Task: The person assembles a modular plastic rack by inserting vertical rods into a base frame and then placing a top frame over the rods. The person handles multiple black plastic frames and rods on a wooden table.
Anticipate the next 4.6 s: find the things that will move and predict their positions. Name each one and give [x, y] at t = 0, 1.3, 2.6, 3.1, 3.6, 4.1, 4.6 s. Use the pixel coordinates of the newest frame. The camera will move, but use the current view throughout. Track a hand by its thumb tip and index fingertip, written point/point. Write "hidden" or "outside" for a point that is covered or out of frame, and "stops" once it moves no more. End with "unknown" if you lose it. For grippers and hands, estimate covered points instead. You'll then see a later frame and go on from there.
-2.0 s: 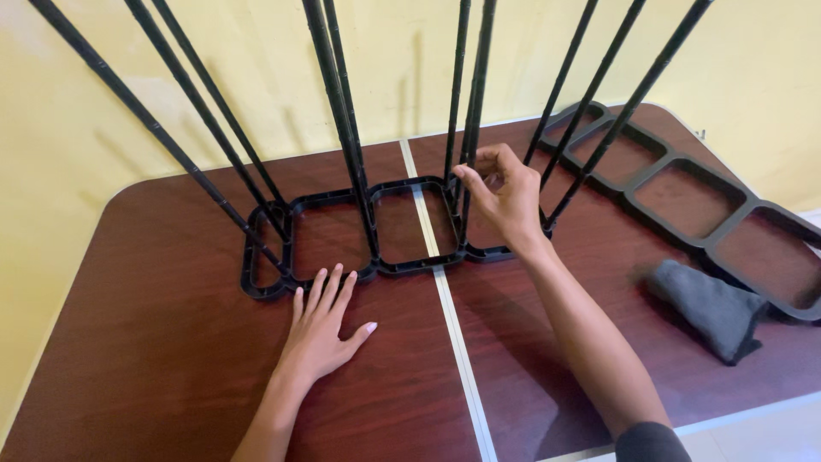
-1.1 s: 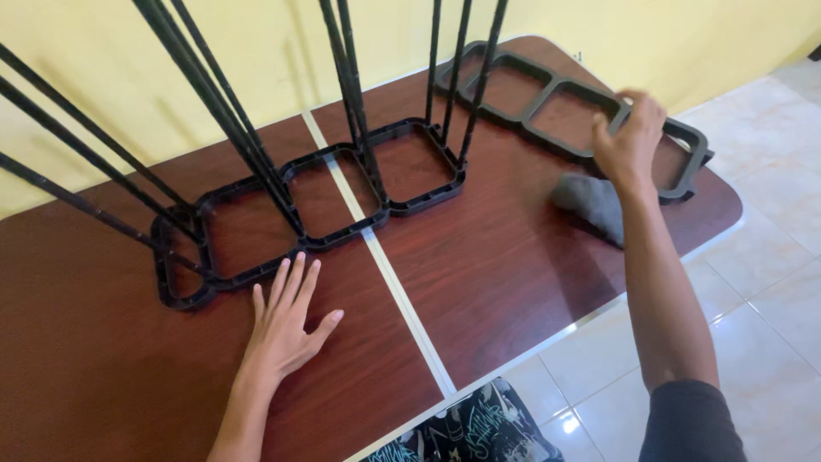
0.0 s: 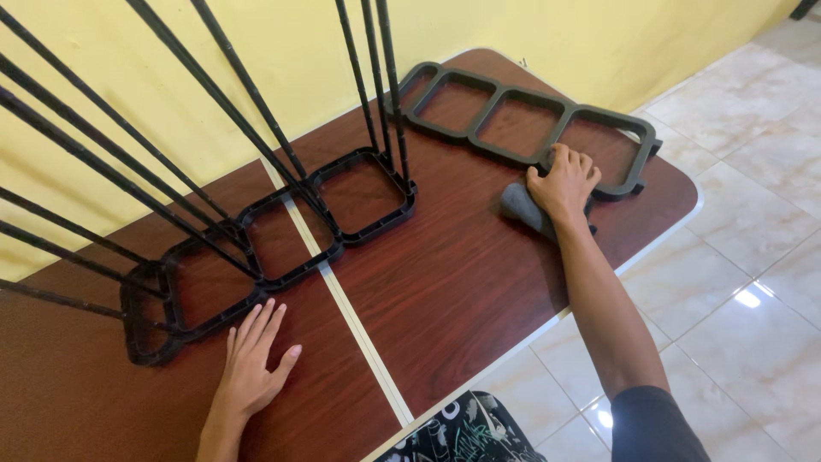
black plastic top frame: [523, 127] [512, 77] outside outside outside outside outside
left hand: [299, 347]/[280, 306] [292, 358]/[270, 318] [143, 337]/[75, 277] outside outside outside outside
right hand: [532, 171]/[555, 148] [565, 121]/[576, 119] outside outside outside outside outside

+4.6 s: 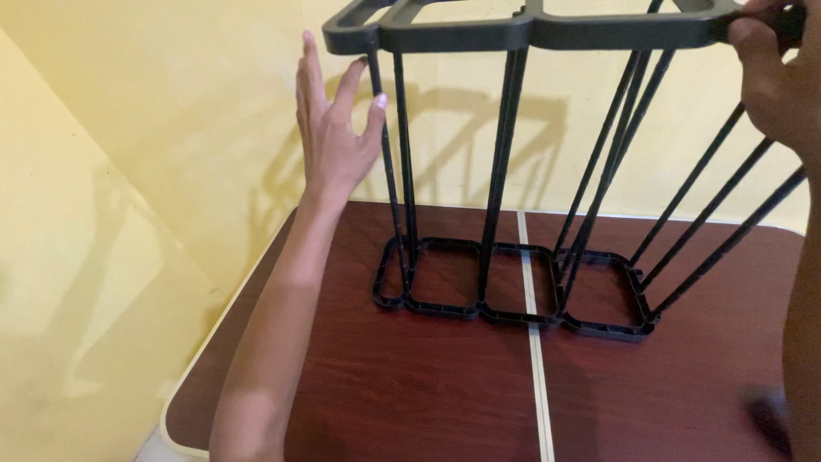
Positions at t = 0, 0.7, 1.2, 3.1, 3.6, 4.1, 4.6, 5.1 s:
black plastic top frame: [571, 26] [548, 26] [554, 31] hidden hidden outside stops
left hand: [379, 99]/[362, 65] [380, 82]/[364, 57] [382, 85]/[363, 65] [389, 89]/[370, 64] [365, 88]/[370, 62] [388, 58]/[374, 32] [398, 46]/[388, 45] [396, 44]/[390, 35]
right hand: [751, 48]/[751, 41] [733, 48]/[734, 56] [710, 58]/[720, 52] unknown

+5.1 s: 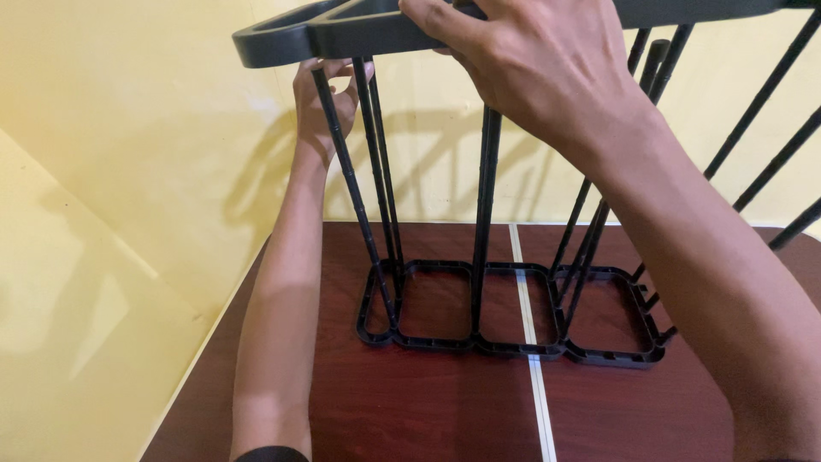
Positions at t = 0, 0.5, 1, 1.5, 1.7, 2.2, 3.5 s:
black plastic top frame: [552, 13] [550, 15] [542, 13] [545, 20] [548, 18] [534, 24] [562, 15]
left hand: [368, 66]/[361, 55] [368, 68]/[354, 61] [374, 74]/[357, 56] [348, 70]/[360, 67] [313, 87]/[337, 82] [343, 101]/[356, 101] [348, 97]/[356, 95]
right hand: [458, 14]/outside [453, 12]/[421, 9] [452, 18]/[422, 2] [450, 16]/[418, 10] [450, 13]/[425, 13] [439, 22]/[408, 15] [455, 39]/[428, 28]

